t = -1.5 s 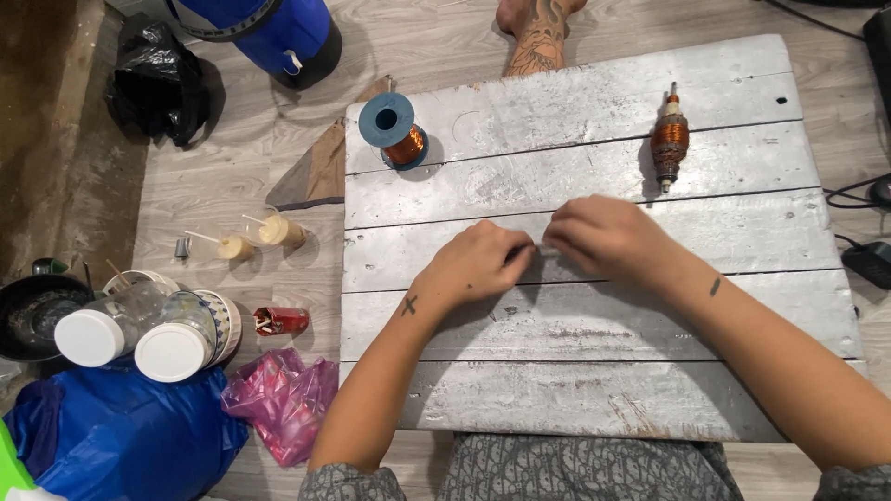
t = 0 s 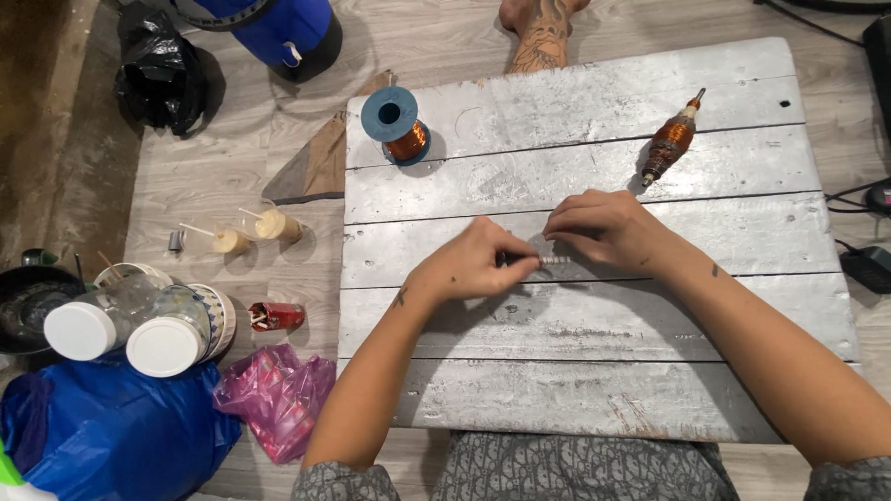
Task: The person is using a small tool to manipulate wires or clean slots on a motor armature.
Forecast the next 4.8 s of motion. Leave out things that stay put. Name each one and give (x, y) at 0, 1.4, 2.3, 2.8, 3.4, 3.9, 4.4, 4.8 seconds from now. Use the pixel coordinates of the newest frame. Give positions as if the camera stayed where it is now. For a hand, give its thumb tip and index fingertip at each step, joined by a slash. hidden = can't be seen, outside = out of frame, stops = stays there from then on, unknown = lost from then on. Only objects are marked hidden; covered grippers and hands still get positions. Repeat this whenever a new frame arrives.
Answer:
copper-wound motor armature: (671, 141) (671, 141) (651, 146) (659, 135) (652, 112) (648, 131) (685, 117) (702, 104)
small metal tool wrapped with copper wire: (542, 260) (528, 210) (514, 194) (470, 179) (497, 201) (487, 177) hidden hidden
left hand: (530, 265)/(538, 271) (523, 221)/(515, 226) (525, 196)/(518, 205) (483, 179)/(484, 187) (506, 202)/(496, 213) (494, 171)/(487, 193) (138, 163)/(156, 156) outside
right hand: (555, 233)/(548, 233) (554, 233)/(558, 235) (665, 153)/(629, 134) (658, 169)/(631, 130) (628, 130)/(643, 103) (631, 152)/(646, 107) (677, 136)/(694, 95) (695, 123)/(720, 110)

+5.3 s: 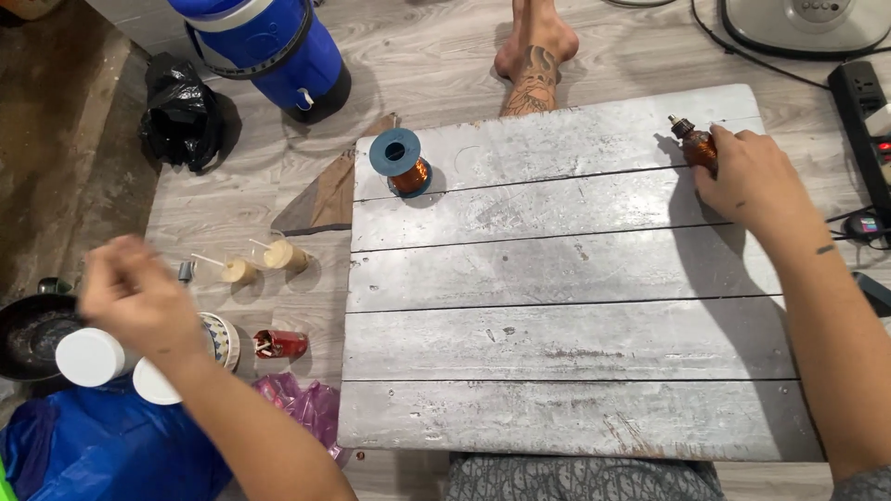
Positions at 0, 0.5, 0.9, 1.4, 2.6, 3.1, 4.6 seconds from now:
copper-wound motor armature: (700, 150) (728, 146) stops
small metal tool wrapped with copper wire: hidden (550, 255) (565, 298) (534, 272) (519, 255) (526, 260) (518, 254)
left hand: (125, 235)/(151, 249) (550, 259)/(544, 268) (556, 302)/(551, 306) (531, 281)/(537, 283) (519, 263)/(521, 268) (529, 275)/(530, 279) (523, 265)/(528, 268)
right hand: (701, 172)/(720, 128) (565, 269)/(557, 276) (575, 269)/(576, 265) (561, 278)/(554, 277) (555, 286)/(548, 286) (551, 288)/(548, 283) (556, 281)/(550, 281)

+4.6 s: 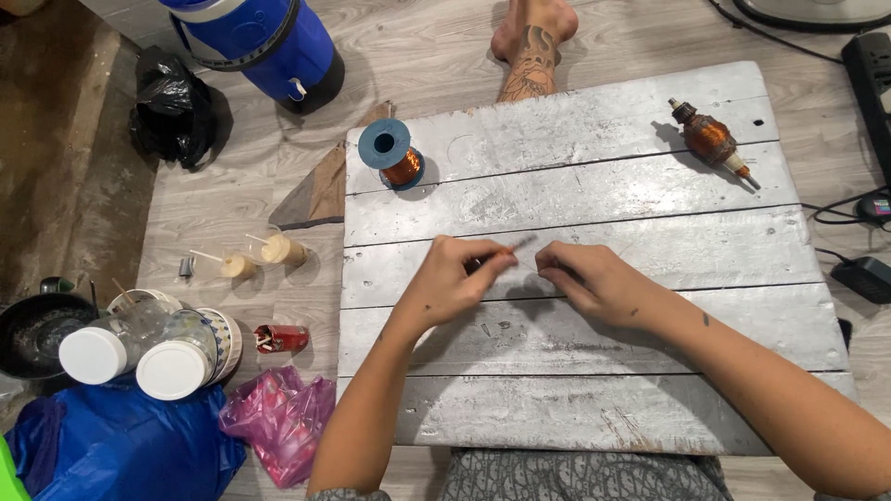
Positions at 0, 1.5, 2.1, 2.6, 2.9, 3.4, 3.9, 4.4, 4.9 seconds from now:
small metal tool wrapped with copper wire: (507, 250) (536, 321) (538, 297) (513, 254) (531, 266) (532, 284) (520, 263) (512, 238) (515, 236)
left hand: (512, 262)/(517, 265) (535, 328)/(532, 332) (535, 299)/(535, 313) (517, 262)/(515, 271) (534, 272)/(530, 289) (536, 292)/(526, 294) (520, 270)/(521, 279) (526, 245)/(526, 254) (528, 237)/(533, 239)
right hand: (547, 277)/(541, 277) (544, 288)/(544, 284) (546, 278)/(543, 272) (546, 285)/(544, 276) (542, 280)/(545, 276) (547, 290)/(544, 285) (549, 269)/(546, 271) (555, 249)/(541, 238) (558, 242)/(566, 241)

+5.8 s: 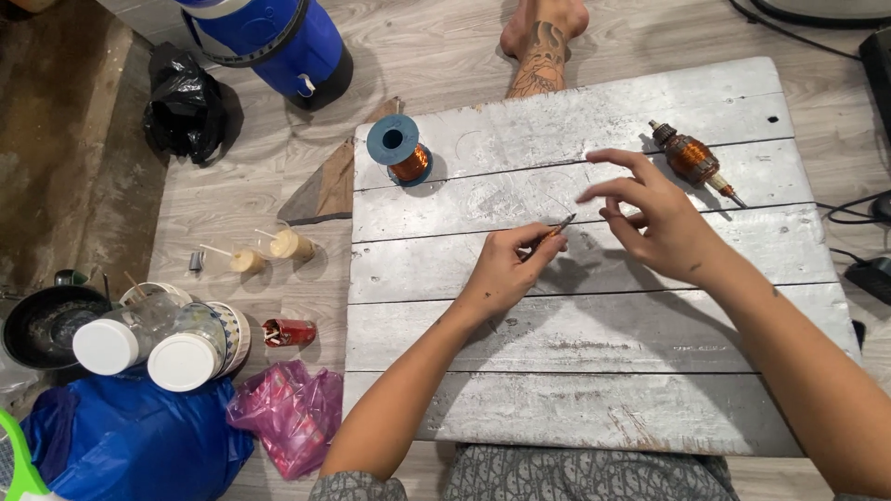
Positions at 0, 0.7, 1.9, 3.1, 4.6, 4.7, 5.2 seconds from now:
small metal tool wrapped with copper wire: (550, 234) (551, 237) (551, 242) (546, 243) (375, 182) (377, 182) (391, 185)
left hand: (563, 239)/(569, 240) (562, 246)/(566, 245) (565, 250)/(567, 253) (558, 249)/(562, 255) (379, 191)/(379, 212) (381, 189)/(380, 213) (394, 189)/(400, 213)
right hand: (609, 203)/(584, 191) (605, 169)/(593, 149) (651, 181)/(624, 201) (672, 200)/(690, 234) (668, 243)/(660, 235) (668, 245)/(654, 235) (647, 265)/(644, 242)

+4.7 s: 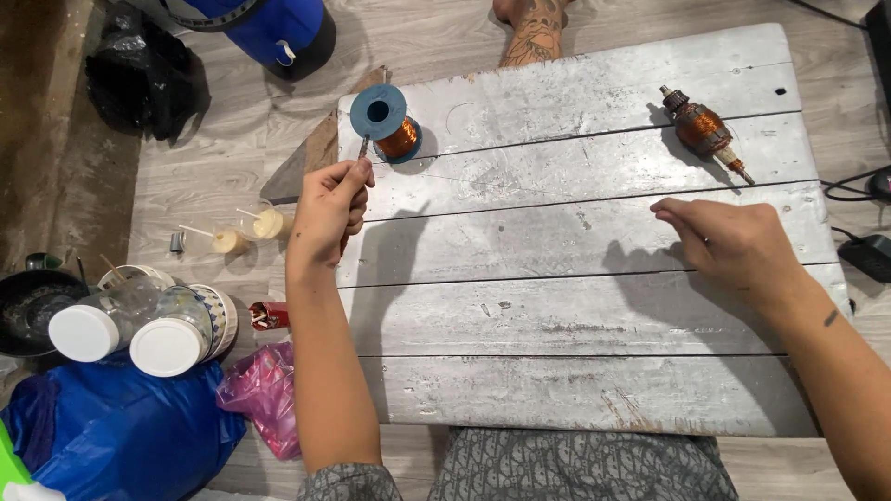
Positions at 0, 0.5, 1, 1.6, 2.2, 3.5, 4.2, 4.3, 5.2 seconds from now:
small metal tool wrapped with copper wire: (362, 154) (377, 157) (514, 229) (534, 262) (540, 264) (519, 223) (516, 224) (524, 247) (520, 225)
left hand: (366, 162)/(366, 189) (381, 162)/(388, 188) (522, 235)/(524, 239) (533, 274)/(525, 287) (538, 281)/(536, 289) (519, 238)/(523, 247) (512, 245)/(515, 254) (517, 262)/(525, 272) (516, 241)/(521, 254)
right hand: (673, 219)/(658, 209) (649, 241)/(647, 216) (541, 251)/(528, 235) (551, 244)/(549, 237) (556, 242)/(551, 233) (549, 259)/(547, 251) (547, 263)/(543, 260) (552, 259)/(548, 259) (555, 251)/(547, 246)

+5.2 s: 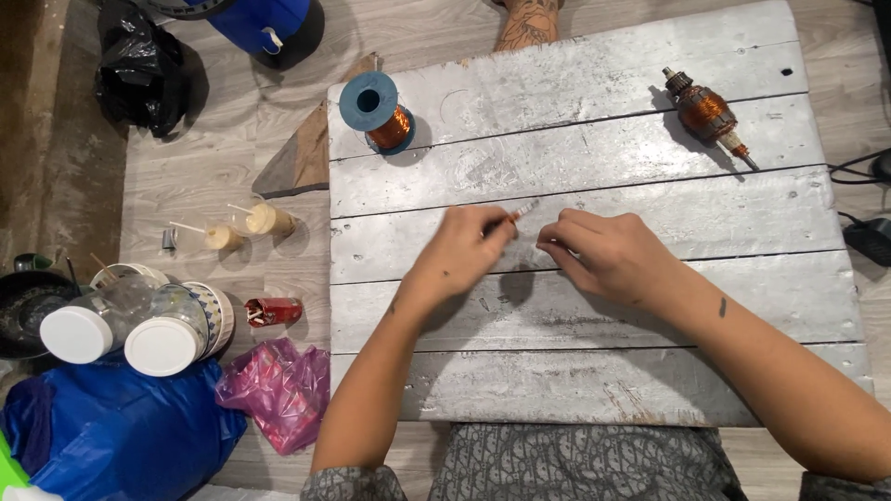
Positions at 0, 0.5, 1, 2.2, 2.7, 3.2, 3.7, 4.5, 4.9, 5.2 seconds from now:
small metal tool wrapped with copper wire: (514, 217) (537, 257) (513, 203) (521, 222) (543, 238) (555, 251) (526, 204) (503, 194) (535, 217) (548, 249)
left hand: (510, 233)/(515, 247) (531, 273)/(525, 289) (513, 214)/(516, 228) (524, 231)/(531, 229) (539, 252)/(537, 258) (551, 255)/(550, 259) (532, 211)/(531, 222) (508, 198)/(504, 214) (541, 227)/(548, 232) (552, 252)/(541, 268)
right hand: (549, 243)/(541, 238) (558, 226)/(552, 220) (550, 232)/(553, 228) (549, 245)/(556, 243) (561, 221)/(562, 220) (568, 213)/(564, 212) (563, 232)/(562, 227) (555, 220)/(551, 201) (560, 209)/(554, 198) (563, 212)/(558, 208)

